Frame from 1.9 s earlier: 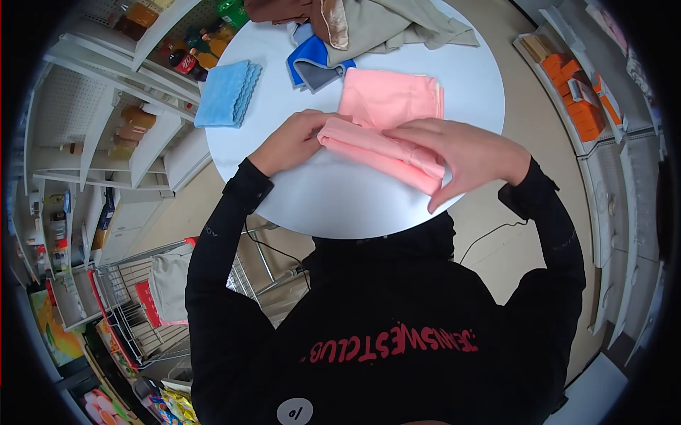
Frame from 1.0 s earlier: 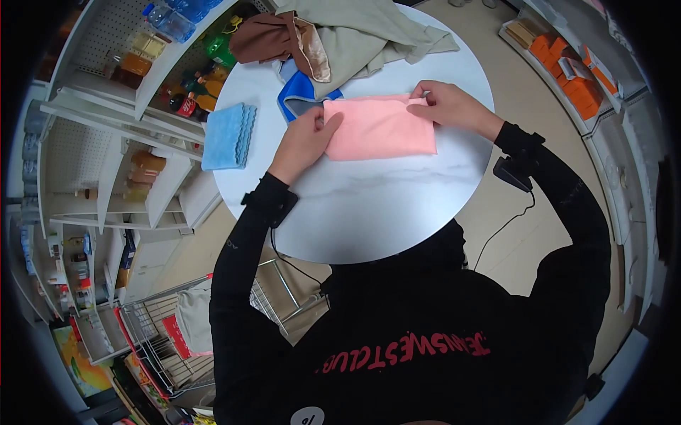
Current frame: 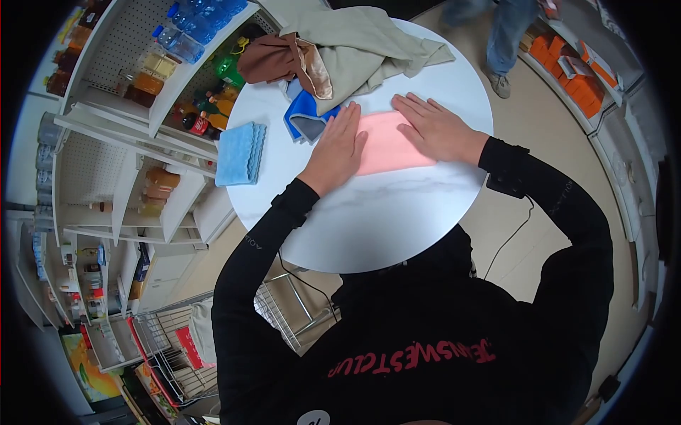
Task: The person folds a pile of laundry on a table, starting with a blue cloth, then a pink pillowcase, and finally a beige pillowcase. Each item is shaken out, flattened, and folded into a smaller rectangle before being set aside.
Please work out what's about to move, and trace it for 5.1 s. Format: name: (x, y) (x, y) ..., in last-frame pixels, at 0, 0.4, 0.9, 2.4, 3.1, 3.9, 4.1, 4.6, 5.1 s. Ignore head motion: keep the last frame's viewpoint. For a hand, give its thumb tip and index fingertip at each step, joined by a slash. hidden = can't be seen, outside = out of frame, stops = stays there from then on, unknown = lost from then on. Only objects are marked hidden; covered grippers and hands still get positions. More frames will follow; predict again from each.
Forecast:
pink pillowcase: (387, 142) (384, 143) (377, 148) (387, 153) (372, 188) (341, 190) (352, 179) (441, 98) (460, 100)
brown satin-lined cloth: (284, 61) (284, 61) (284, 61) (284, 61) (284, 61) (284, 61) (284, 61) (284, 61) (255, 50)
left hand: (366, 135)/(359, 106) (370, 134)/(363, 105) (377, 135)/(368, 104) (371, 143)/(362, 112) (366, 182)/(355, 160) (347, 219)/(329, 171) (353, 208)/(337, 160) (324, 135)/(318, 109) (239, 37)/(234, 20)
right hand: (405, 130)/(398, 101) (398, 122)/(392, 93) (381, 127)/(374, 98) (386, 124)/(380, 101) (392, 157)/(366, 143) (360, 190)/(338, 150) (371, 197)/(342, 151) (458, 125)/(447, 77) (399, 116)/(381, 53)

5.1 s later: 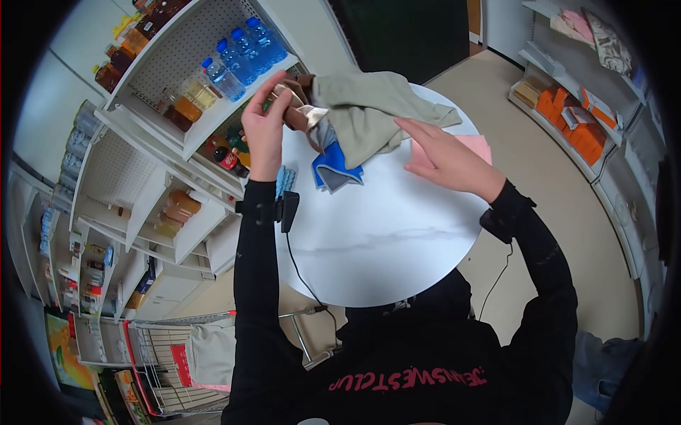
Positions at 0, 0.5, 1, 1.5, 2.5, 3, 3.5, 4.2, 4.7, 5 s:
beige pillowcase: (367, 108) (363, 115) (361, 120) (377, 62) (384, 63) (316, 96) (346, 103) (334, 103) stops
brown satin-lined cloth: (298, 104) (310, 184) (300, 169) stops
blue and gray cloth: (336, 168) (393, 194) (395, 194) (386, 178) (362, 171) stops
left hand: (291, 93)/(288, 77) (293, 156)/(292, 136) (385, 204)/(373, 155) (381, 171)/(367, 135) (317, 109)/(313, 87) (236, 100)/(211, 82) (329, 147)/(307, 112) (283, 93)/(280, 93) (310, 90)/(286, 63) (259, 102)/(234, 83)
right hand: (409, 172)/(398, 120) (366, 166)/(351, 130) (380, 84)/(371, 74) outside outside (384, 35)/(381, 29) (367, 33)/(355, 20) (363, 55)/(363, 17) (354, 72)/(341, 55) (395, 42)/(392, 31)

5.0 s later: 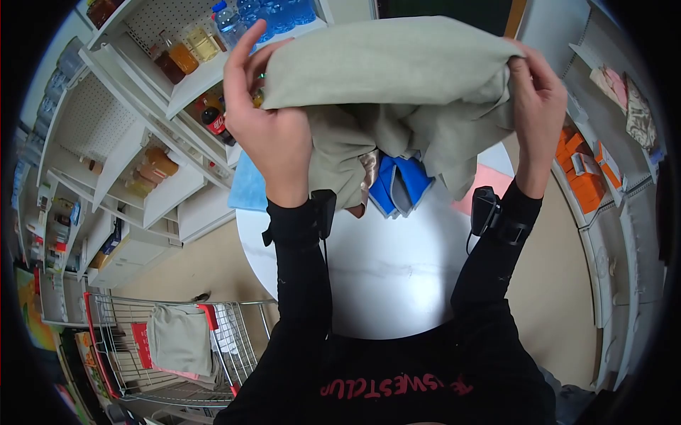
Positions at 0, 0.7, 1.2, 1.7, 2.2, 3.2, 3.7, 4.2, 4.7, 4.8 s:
beige pillowcase: (388, 90) (409, 95) (465, 106) (437, 158) (381, 102) (357, 66) (403, 222) (406, 228) (383, 226) (383, 224)
left hand: (295, 69)/(263, 29) (453, 145)/(428, 38) (325, 58)/(323, 37) (327, 103)/(328, 84) (228, 81)/(233, 71) (195, 75)/(208, 42) (283, 236)/(292, 218) (274, 259)/(268, 235) (278, 294)/(276, 283) (264, 282)/(272, 278)
right hand: (503, 58)/(498, 41) (450, 93)/(454, 48) (577, 75)/(570, 55) (578, 67)/(578, 56) outside (522, 58)/(479, 39) (488, 259)/(470, 221) (523, 264)/(511, 224) (488, 292)/(474, 274) (488, 290)/(473, 277)

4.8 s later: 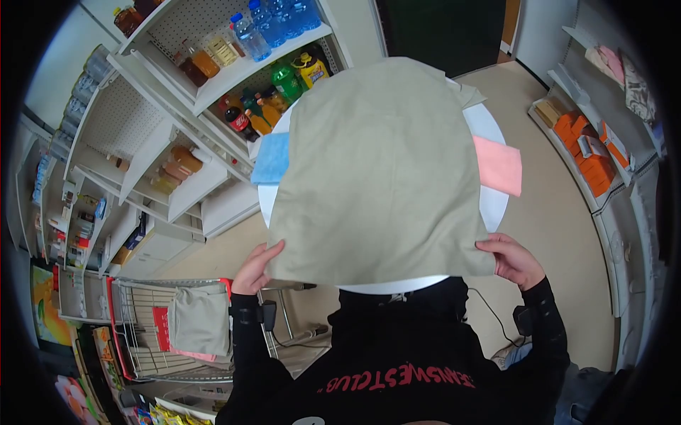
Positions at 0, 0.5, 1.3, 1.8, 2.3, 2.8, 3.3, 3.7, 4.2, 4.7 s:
beige pillowcase: (381, 181) outside (380, 139) (392, 182) (387, 133) (362, 79) outside outside (376, 220) (379, 189)
left hand: (282, 237)/(289, 239) outside (171, 167)/(180, 167) (269, 264)/(269, 239) (259, 150)/(255, 122) (190, 84)/(189, 73) unknown

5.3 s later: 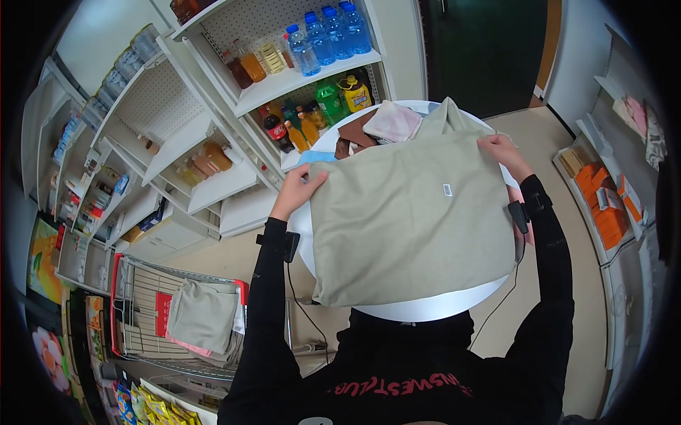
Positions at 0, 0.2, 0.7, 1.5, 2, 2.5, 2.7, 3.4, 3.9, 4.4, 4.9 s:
beige pillowcase: (410, 221) (408, 214) (408, 213) (410, 212) (417, 209) (416, 213) (419, 194) (421, 107) (417, 208) (418, 196) (411, 206)
left hand: (327, 180)/(322, 176) (307, 164)/(306, 164) (312, 166)/(310, 163) (304, 172)/(303, 164) (301, 170)/(300, 163) (303, 171)/(305, 161) (280, 152)/(283, 135) (171, 92)/(163, 66) (286, 136)/(288, 126) (269, 151)/(271, 137) (260, 128)/(263, 111)
right hand: (480, 139)/(483, 142) (498, 128)/(498, 136) (502, 127)/(494, 133) (509, 129)/(503, 124) (518, 126)/(515, 121) (510, 127)/(508, 119) (532, 106)/(530, 90) (611, 61)/(599, 33) (532, 120)/(532, 107) (548, 137)/(542, 121) (550, 99)/(542, 84)

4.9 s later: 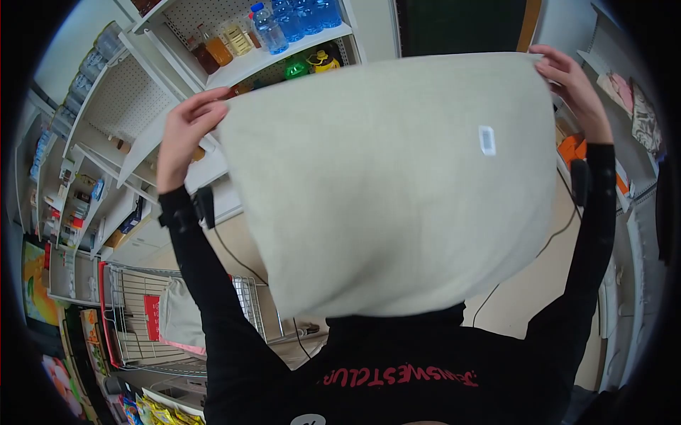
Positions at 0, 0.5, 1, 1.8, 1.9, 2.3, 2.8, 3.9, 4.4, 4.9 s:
beige pillowcase: (392, 181) (396, 174) (382, 179) (380, 185) (381, 186) (382, 186) (384, 186) (394, 180) (394, 168) (388, 167)
left hand: (222, 111)/(225, 92) (289, 119)/(289, 110) (302, 240)/(302, 230) (298, 245)/(289, 248) (303, 243)/(295, 248) (301, 232)/(290, 241) (306, 258)/(299, 242) (309, 130)/(300, 125) (341, 144)/(336, 117) (337, 189)/(329, 158)
right hand: (538, 66)/(527, 51) (475, 89)/(475, 80) (446, 229)/(429, 215) (458, 232)/(443, 224) (458, 232)/(443, 223) (457, 236)/(441, 226) (466, 240)/(448, 231) (463, 118)/(466, 97) (440, 110)/(440, 85) (422, 150)/(418, 126)

